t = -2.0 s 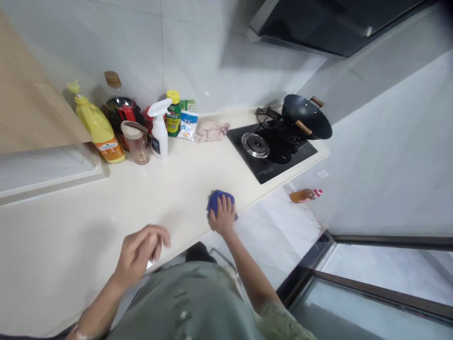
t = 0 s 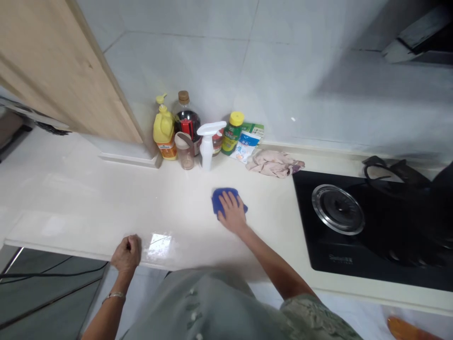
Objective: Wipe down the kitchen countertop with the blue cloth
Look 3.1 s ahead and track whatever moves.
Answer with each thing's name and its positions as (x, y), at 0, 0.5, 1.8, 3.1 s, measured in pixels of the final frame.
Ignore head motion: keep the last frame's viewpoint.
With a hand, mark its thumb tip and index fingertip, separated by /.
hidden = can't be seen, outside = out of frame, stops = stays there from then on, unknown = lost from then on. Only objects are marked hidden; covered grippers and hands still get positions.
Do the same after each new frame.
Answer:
blue cloth: (227, 201) (217, 217) (261, 227) (281, 258)
left hand: (131, 237)/(134, 241) (133, 239)/(137, 242) (136, 236)/(137, 242) (184, 236)/(186, 236)
right hand: (219, 212)/(219, 197) (212, 232)/(208, 215) (248, 231)/(256, 217) (266, 261)/(278, 249)

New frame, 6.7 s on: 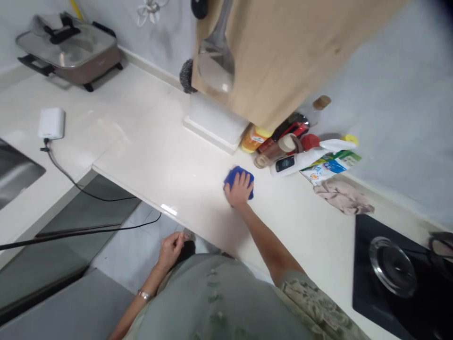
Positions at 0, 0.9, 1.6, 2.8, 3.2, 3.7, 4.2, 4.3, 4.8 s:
blue cloth: (239, 182) (233, 242) (159, 200) (173, 161) (203, 173) (164, 130) (168, 104) (161, 101) (117, 97)
left hand: (184, 235)/(187, 241) (184, 238)/(188, 247) (119, 202)/(127, 213) (122, 164)/(130, 168) (126, 153)/(127, 148) (94, 146)/(97, 144) (98, 149)/(101, 147) stops
right hand: (228, 185)/(239, 174) (230, 257)/(221, 242) (150, 212)/(149, 197) (163, 168)/(169, 157) (192, 172)/(203, 163) (152, 134)/(159, 124) (156, 103)/(167, 98) (150, 99)/(161, 93) (106, 101)/(111, 92)

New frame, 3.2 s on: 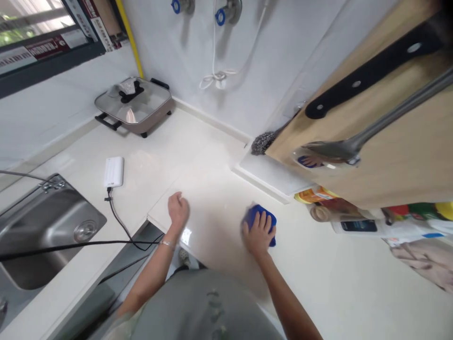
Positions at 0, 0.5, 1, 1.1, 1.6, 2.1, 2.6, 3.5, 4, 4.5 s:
blue cloth: (260, 225) (213, 173) (214, 145) (207, 141) (167, 139) (148, 161) (205, 207) (269, 241) (208, 218) (269, 271)
left hand: (180, 200)/(180, 194) (151, 192)/(152, 189) (153, 194)/(154, 191) (153, 195)/(155, 192) (153, 196)/(156, 192) (151, 196)/(154, 192) (151, 195)/(155, 193) (155, 193)/(160, 190) (167, 196)/(171, 192) (234, 234)/(239, 230)
right hand: (247, 223)/(257, 212) (203, 178)/(208, 166) (203, 144)/(213, 138) (197, 140)/(206, 134) (158, 143)/(162, 134) (146, 170)/(138, 162) (201, 219)/(195, 204) (256, 231)/(274, 229) (193, 223)/(202, 206) (252, 271)/(264, 257)

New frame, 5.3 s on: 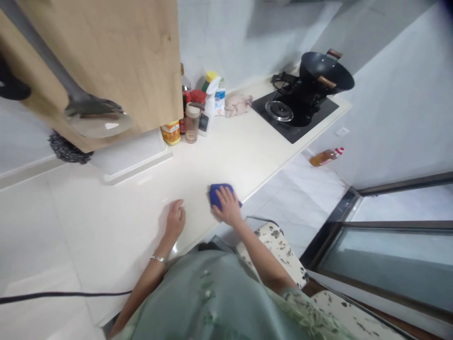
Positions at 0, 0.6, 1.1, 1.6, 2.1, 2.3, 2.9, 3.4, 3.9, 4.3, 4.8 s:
blue cloth: (223, 196) (200, 217) (187, 218) (211, 172) (151, 198) (125, 231) (132, 242) (95, 207) (27, 238) (5, 311) (81, 316)
left hand: (183, 208)/(184, 202) (151, 250)/(155, 243) (150, 259)/(153, 250) (116, 315)/(117, 305) (113, 316)/(115, 304) (115, 315)/(118, 304) (104, 337)/(107, 327) (110, 335)/(108, 328) (111, 334)/(106, 327) (111, 332)/(109, 325) (110, 338)/(106, 329)
right hand: (215, 205)/(217, 191) (188, 227)/(195, 208) (185, 233)/(178, 216) (201, 176)/(204, 164) (139, 207)/(144, 189) (119, 248)/(116, 227) (140, 254)/(124, 248) (86, 221)/(83, 203) (13, 259)/(13, 238) (11, 332)/outside (101, 320)/(71, 336)

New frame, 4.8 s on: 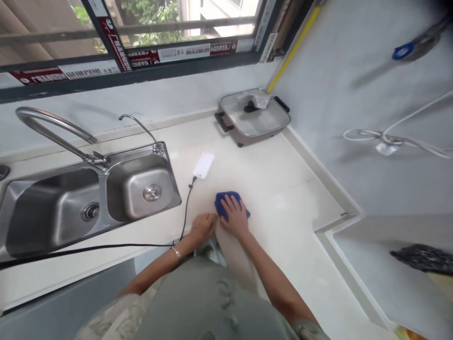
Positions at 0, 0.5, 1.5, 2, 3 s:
blue cloth: (230, 205) (238, 237) (209, 219) (237, 187) (290, 257)
left hand: (214, 225)/(217, 219) (171, 287)/(182, 289) (114, 244)/(121, 237) (114, 243)/(120, 237) (120, 238)/(124, 238)
right hand: (223, 216)/(222, 200) (225, 244)/(229, 226) (202, 231)/(198, 216) (228, 194)/(230, 182) (274, 257)/(289, 243)

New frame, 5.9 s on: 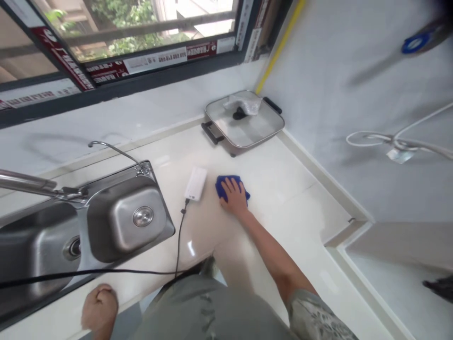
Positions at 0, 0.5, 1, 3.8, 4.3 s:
blue cloth: (231, 189) (219, 167) (200, 147) (225, 178) (231, 242)
left hand: (104, 292)/(110, 288) (103, 295)/(111, 291) (104, 302)/(111, 299) (102, 294)/(111, 288) (102, 293)/(113, 286)
right hand: (222, 196)/(222, 181) (214, 175)/(211, 165) (193, 151)/(191, 141) (220, 187)/(216, 174) (230, 258)/(220, 240)

